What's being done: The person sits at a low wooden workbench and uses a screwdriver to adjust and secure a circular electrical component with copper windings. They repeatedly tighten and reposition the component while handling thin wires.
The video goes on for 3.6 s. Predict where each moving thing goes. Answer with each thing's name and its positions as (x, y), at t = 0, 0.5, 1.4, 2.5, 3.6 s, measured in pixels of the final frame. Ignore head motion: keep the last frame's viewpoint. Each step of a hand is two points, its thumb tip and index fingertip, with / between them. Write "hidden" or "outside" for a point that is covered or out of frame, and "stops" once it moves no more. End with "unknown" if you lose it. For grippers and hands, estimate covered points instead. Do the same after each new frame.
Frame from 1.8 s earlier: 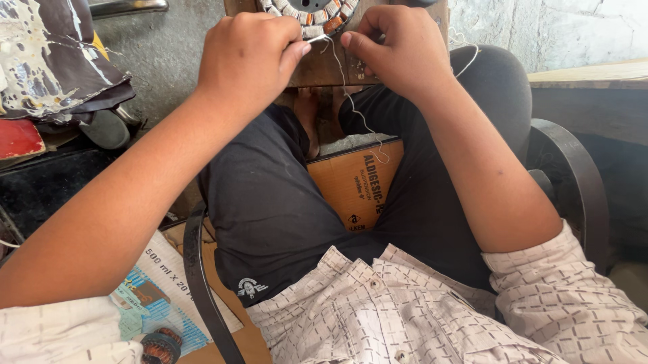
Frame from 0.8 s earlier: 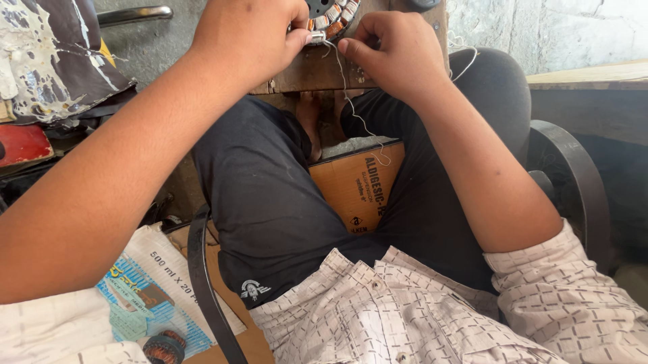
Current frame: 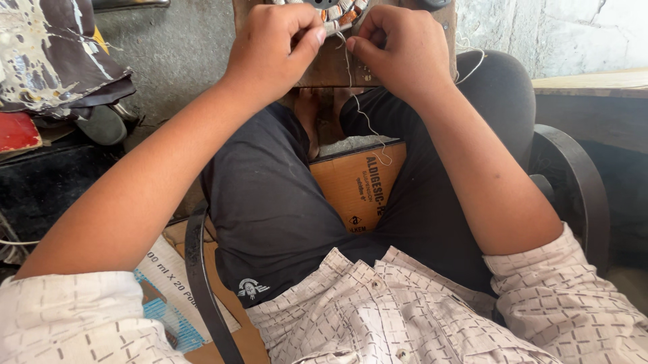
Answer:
round motor stator with copper windings: (330, 10) (326, 6) (349, 8) (332, 3) (312, 2)
white binding string: (355, 98) (360, 97) (364, 97) (369, 97) (360, 100)
left hand: (317, 27)/(312, 35) (320, 33)/(307, 40) (316, 11)/(302, 9) outside/(298, 9) (335, 19)/(337, 11)

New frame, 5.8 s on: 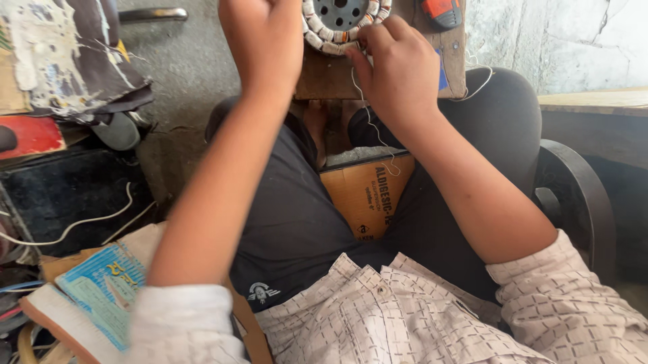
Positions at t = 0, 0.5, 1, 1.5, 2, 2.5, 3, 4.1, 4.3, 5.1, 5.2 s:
round motor stator with copper windings: (342, 15) (357, 15) (360, 9) (361, 12) (358, 18) (365, 12) (360, 9) (350, 25) stops
white binding string: (367, 109) (362, 111) (362, 112) (361, 114) (359, 113) (364, 113) (365, 112) (356, 126) (353, 118) stops
left hand: outside/(274, 9) (356, 44)/(360, 42) (354, 34)/(355, 30) (348, 18)/(346, 17) (351, 27)/(342, 26) (346, 39)/(356, 33) (351, 34)/(350, 37) (336, 27)/(328, 28) stops
right hand: (353, 51)/(369, 45) (387, 26)/(391, 29) (366, 45)/(377, 38) (354, 52)/(361, 43) (375, 40)/(382, 36) (374, 45)/(377, 38) (361, 56)/(374, 41) (353, 55)/(364, 49) (367, 47)/(372, 45) (349, 53)/(352, 53) (350, 54)/(353, 56)

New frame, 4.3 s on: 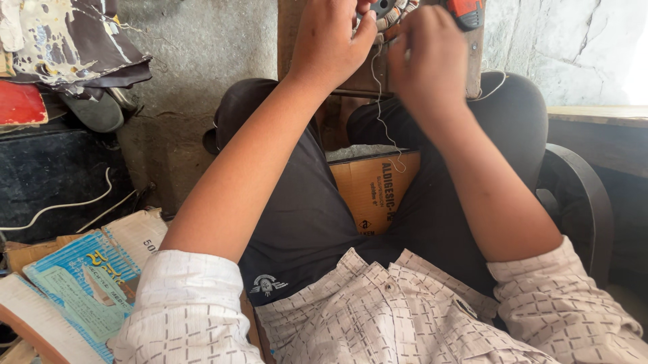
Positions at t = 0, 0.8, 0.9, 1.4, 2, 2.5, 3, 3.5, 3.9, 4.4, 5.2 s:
round motor stator with copper windings: (387, 12) (389, 12) (390, 13) (393, 9) outside outside outside outside stops
white binding string: (380, 107) (375, 107) (376, 107) (378, 115) (399, 101) (406, 97) (410, 96) (419, 97) (414, 97) (423, 95) (419, 95)
left hand: (371, 11)/(366, 10) (372, 13)/(367, 9) (373, 13)/(365, 9) (372, 11)/(375, 11) (395, 40)/(385, 36) (398, 33)/(388, 38) (403, 16)/(408, 14) (399, 29)/(394, 30) (399, 29)/(390, 26) (402, 27)/(408, 29) (402, 28)/(398, 25)
right hand: (402, 36)/(407, 34) (385, 40)/(388, 39) (386, 41)/(389, 43) (390, 38)/(396, 32) (434, 11)/(435, 13) (451, 1)/(451, 8) outside/(461, 4) outside/(458, 5) (440, 6)/(455, 7) outside/(467, 0) (438, 5)/(459, 2)

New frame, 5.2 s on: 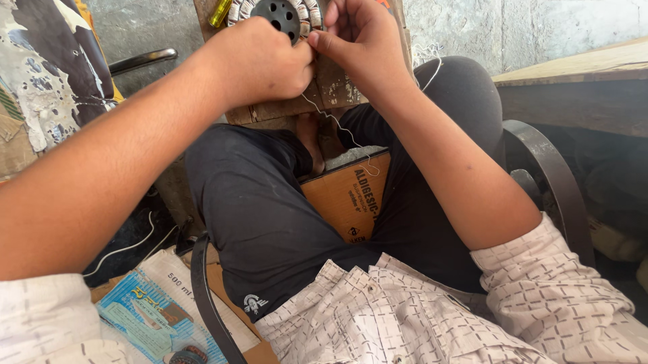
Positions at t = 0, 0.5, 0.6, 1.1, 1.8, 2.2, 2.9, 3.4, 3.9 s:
round motor stator with copper windings: (279, 16) (276, 16) (276, 21) (274, 19) (271, 37) (263, 45) (272, 54) (262, 48) (266, 44)
white binding string: (330, 115) (330, 113) (330, 113) (327, 115) (320, 134) (303, 129) (303, 131) (319, 125) (328, 126)
left hand: (290, 64)/(287, 61) (289, 69)/(289, 57) (291, 70)/(292, 62) (285, 64)/(291, 65) (261, 49)/(252, 50) (253, 59)/(259, 62) (265, 76)/(259, 74) (288, 88)/(277, 76) (297, 74)/(291, 68)
right hand: (311, 36)/(329, 28) (318, 23)/(343, 25) (316, 22)/(336, 27) (311, 30)/(326, 32) (288, 71)/(298, 69) (290, 46)/(290, 48) (301, 84)/(310, 81) (307, 83)/(318, 74) (316, 60)/(327, 56)

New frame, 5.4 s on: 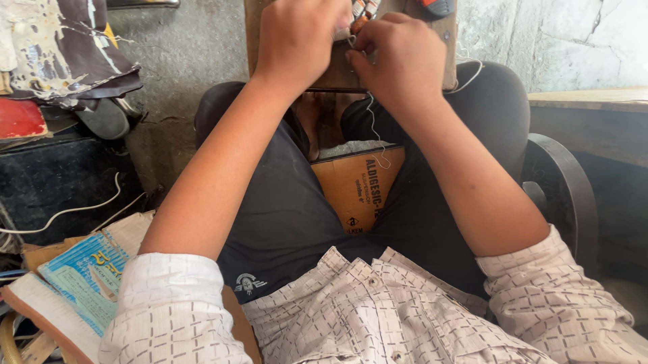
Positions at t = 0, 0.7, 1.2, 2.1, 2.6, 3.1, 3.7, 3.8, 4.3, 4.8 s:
round motor stator with copper windings: (360, 12) (338, 19) (344, 11) (346, 10) (349, 8) (351, 10) (350, 12) (347, 11) (349, 12) outside
white binding string: (371, 109) (363, 117) (356, 107) (358, 112) (362, 112) (363, 114) (363, 101) (368, 101) (366, 105) (379, 97)
right hand: (354, 55)/(364, 46) (353, 32)/(355, 30) (342, 44)/(357, 36) (340, 54)/(347, 55) (347, 59)/(353, 58) (338, 48)/(356, 44) (384, 35)/(381, 32) (365, 65)/(373, 57) (367, 71)/(370, 68) (381, 52)/(389, 51)

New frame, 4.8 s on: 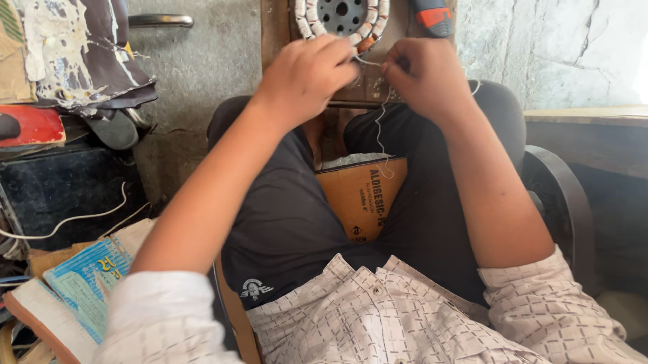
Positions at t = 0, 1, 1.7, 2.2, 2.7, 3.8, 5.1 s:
round motor stator with copper windings: (342, 14) (348, 6) (355, 19) (360, 28) (360, 23) (366, 17) (353, 5)
white binding string: (384, 107) (388, 102) (374, 104) (362, 102) (360, 104) (353, 73) (416, 58)
left hand: (338, 72)/(345, 74) (353, 46)/(357, 44) unknown
right hand: (386, 67)/(393, 66) (381, 61)/(390, 52) (374, 49)/(379, 43) (377, 40)/(378, 51) (353, 71)/(365, 48) (371, 45)/(378, 42) (481, 80)/(477, 79)

